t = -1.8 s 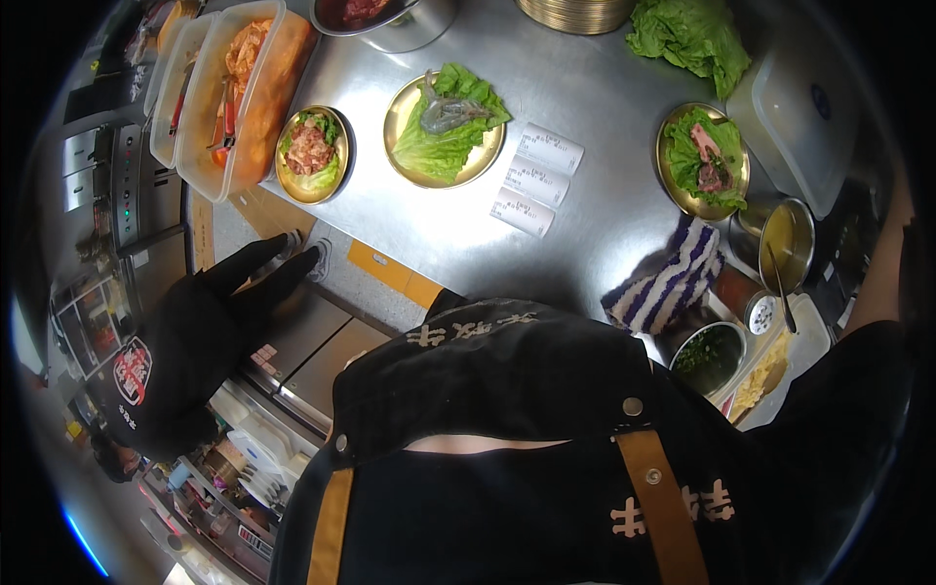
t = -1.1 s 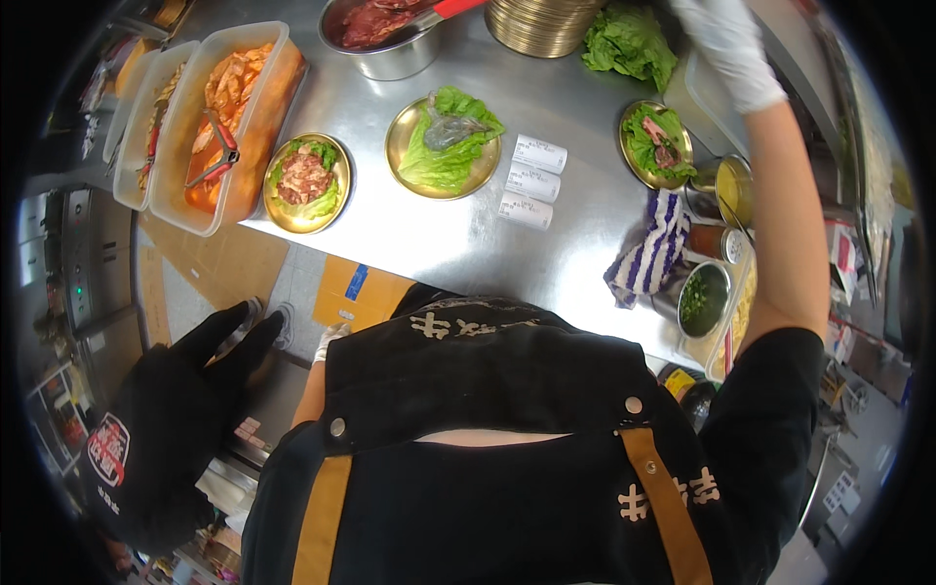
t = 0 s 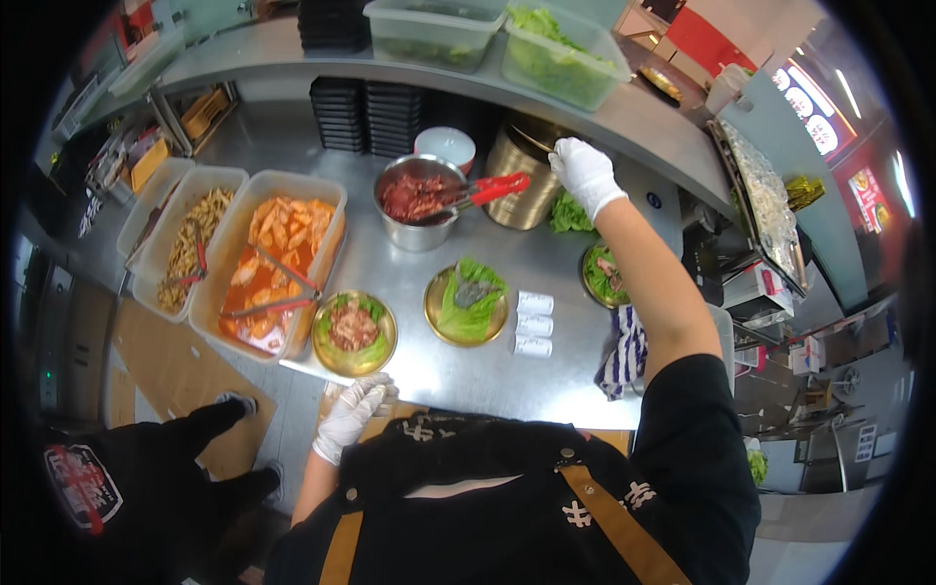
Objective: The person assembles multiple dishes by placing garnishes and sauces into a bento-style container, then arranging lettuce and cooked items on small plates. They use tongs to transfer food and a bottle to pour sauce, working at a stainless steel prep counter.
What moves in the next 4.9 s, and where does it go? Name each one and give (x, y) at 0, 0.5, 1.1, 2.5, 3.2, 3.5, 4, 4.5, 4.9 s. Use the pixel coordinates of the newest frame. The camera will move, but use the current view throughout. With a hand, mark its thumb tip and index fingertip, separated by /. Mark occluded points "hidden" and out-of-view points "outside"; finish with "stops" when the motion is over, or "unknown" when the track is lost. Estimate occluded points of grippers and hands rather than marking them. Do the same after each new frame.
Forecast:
round gold plate: (535, 139) (447, 311) (389, 341) (393, 342) (416, 252) (387, 310) (366, 398) (351, 445) (371, 424)
large green lettuce leaf: hidden hidden hidden (537, 28) (455, 149) (383, 314) (355, 395) (350, 442) (371, 424)
left hand: (380, 392)/(387, 379) (390, 287)/(417, 283) (341, 341)/(359, 331) (347, 342)/(363, 332) (364, 264)/(399, 236) (325, 321)/(361, 292) (346, 422)/(349, 405) (337, 467)/(334, 449) (353, 447)/(357, 428)
right hand: (553, 156)/(559, 158) (514, 323)/(496, 321) (527, 53)/(524, 40) (536, 31)/(537, 15) (497, 134)/(496, 122) (432, 290)/(430, 240) (393, 447)/(354, 404) (394, 457)/(374, 446) (417, 441)/(401, 431)

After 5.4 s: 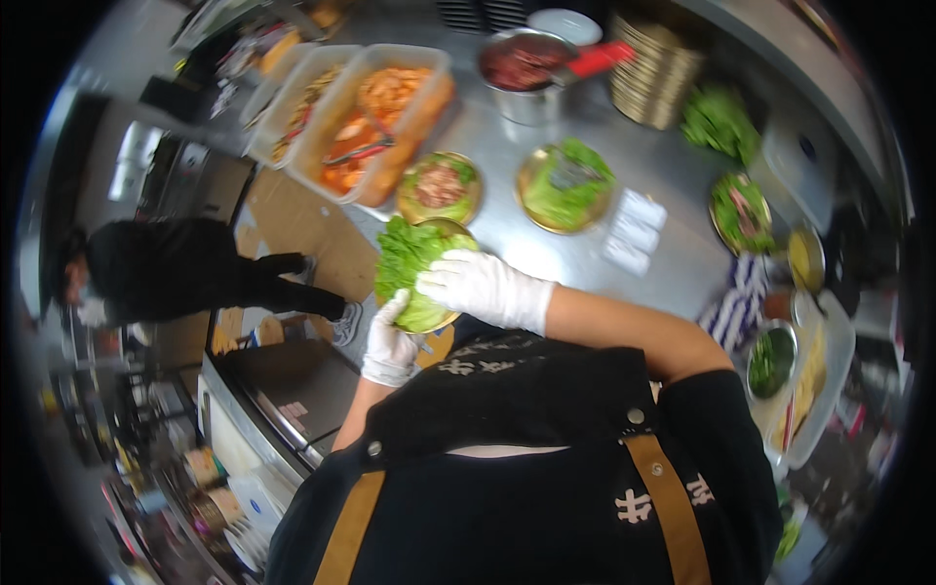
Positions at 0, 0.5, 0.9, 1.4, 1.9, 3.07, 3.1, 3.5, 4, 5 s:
round gold plate: (431, 273) (324, 294) (303, 294) (288, 270) (293, 250) (280, 233) (280, 232) (278, 237) (269, 206) (264, 185)
large green lettuce leaf: (414, 272) (322, 296) (301, 292) (287, 268) (292, 248) (279, 231) (279, 230) (277, 235) (269, 204) (263, 183)
metal tongs with red grips: (297, 126) (297, 126) (307, 131) (325, 75) (317, 90) (294, 67) (296, 71) (331, 70) (304, 66) (237, 80)
bunch of small marinated fish: hidden hidden hidden hidden hidden hidden hidden hidden (298, 105) (264, 183)
left hand: (398, 292)/(409, 277) (305, 313)/(311, 296) (286, 310)/(296, 298) (272, 286)/(281, 275) (275, 264)/(286, 255) (262, 248)/(275, 237) (262, 246)/(276, 235) (261, 250)/(273, 240) (246, 216)/(265, 203) (238, 200)/(253, 179)
right hand: (447, 300)/(427, 287) (345, 169)/(315, 139) (308, 143)/(323, 84) (339, 63)/(335, 62) (322, 78)/(323, 81) (296, 63)/(303, 61) (298, 62)/(305, 60) (338, 62)/(327, 61) (313, 56)/(311, 59) (257, 64)/(237, 69)

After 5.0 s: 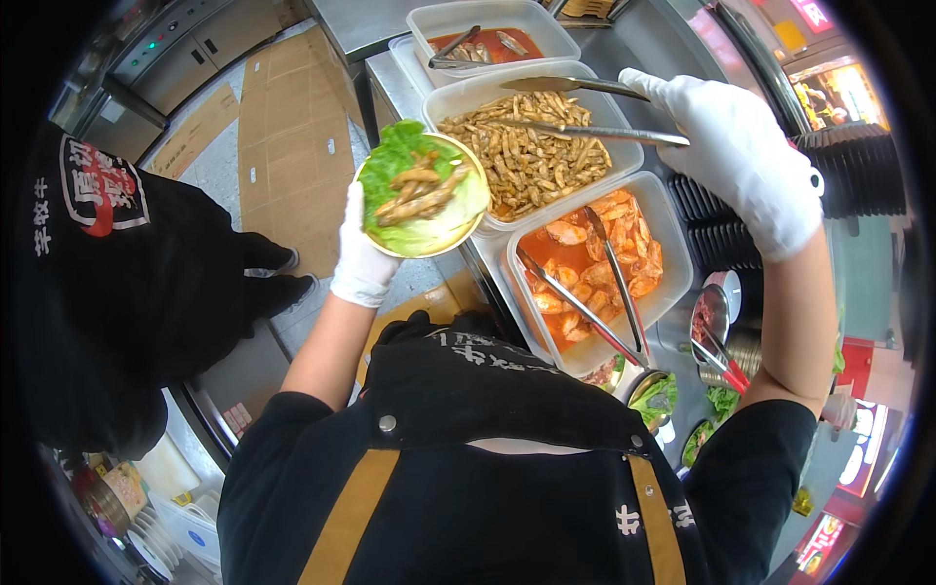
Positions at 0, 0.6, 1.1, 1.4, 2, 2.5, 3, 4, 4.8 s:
round gold plate: (420, 196) (395, 219) (452, 204) (445, 204) (350, 219) (414, 242) (621, 461) (659, 476) (655, 498)
large green lettuce leaf: (420, 190) (395, 215) (448, 195) (442, 195) (350, 216) (414, 238) (625, 458) (661, 474) (658, 494)
metal tongs with red grips: (643, 114) (600, 150) (563, 188) (557, 204) (562, 152) (518, 192) stops
bunch of small marinated fish: (421, 192) (395, 219) (446, 211) (440, 218) (352, 216) (420, 240) (625, 459) (659, 477) (655, 497)
small portion of marinated fish: hidden (514, 147) (441, 186) (422, 196) (335, 210) (399, 223) (629, 450) (666, 468) (661, 489)
left hand: (357, 180)/(395, 157) (331, 203)/(369, 183) (386, 174)/(435, 164) (380, 178)/(425, 165) (285, 214)/(321, 187) (322, 224)/(370, 189) (621, 448)/(633, 433) (675, 454)/(672, 456) (668, 476)/(667, 481)
right hand: (668, 133)/(636, 75) (621, 166)/(603, 150) (591, 177)/(529, 123) (595, 200)/(561, 163) (533, 164)/(573, 167) (542, 206)/(578, 163) (636, 505)/(662, 495) (667, 525)/(670, 520) (673, 516)/(676, 507)

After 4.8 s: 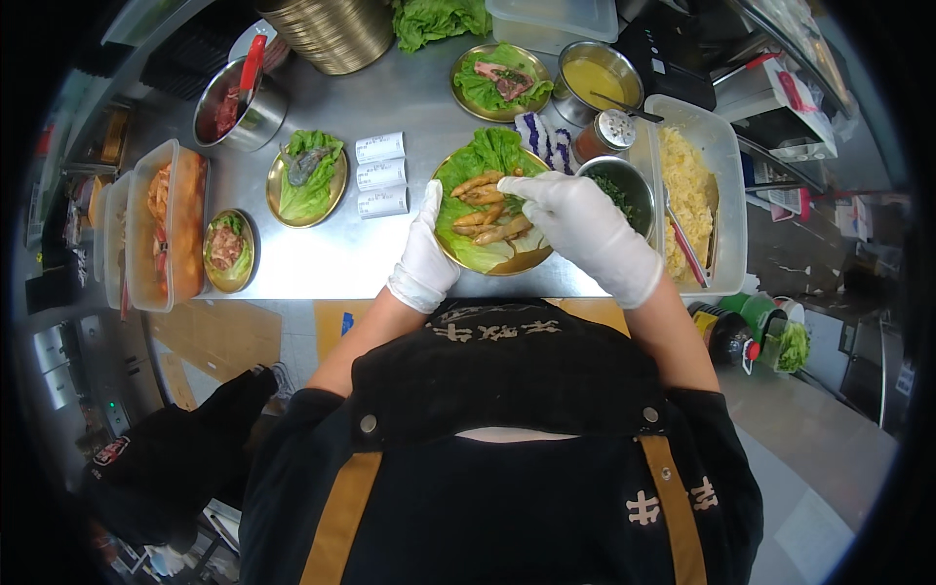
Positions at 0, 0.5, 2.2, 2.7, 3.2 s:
round gold plate: (497, 211) (464, 218) hidden hidden hidden
large green lettuce leaf: (490, 200) (459, 210) hidden hidden hidden
bunch of small marinated fish: (491, 209) (462, 215) hidden hidden hidden
small portion of marinated fish: (481, 192) (453, 200) hidden hidden hidden
left hand: (431, 178)/(482, 172) (396, 192)/(445, 176) (285, 311)/(298, 313) (288, 283)/(300, 286) (281, 290)/(294, 286)
right hand: (533, 201)/(514, 183) (473, 183)/(457, 152) unknown

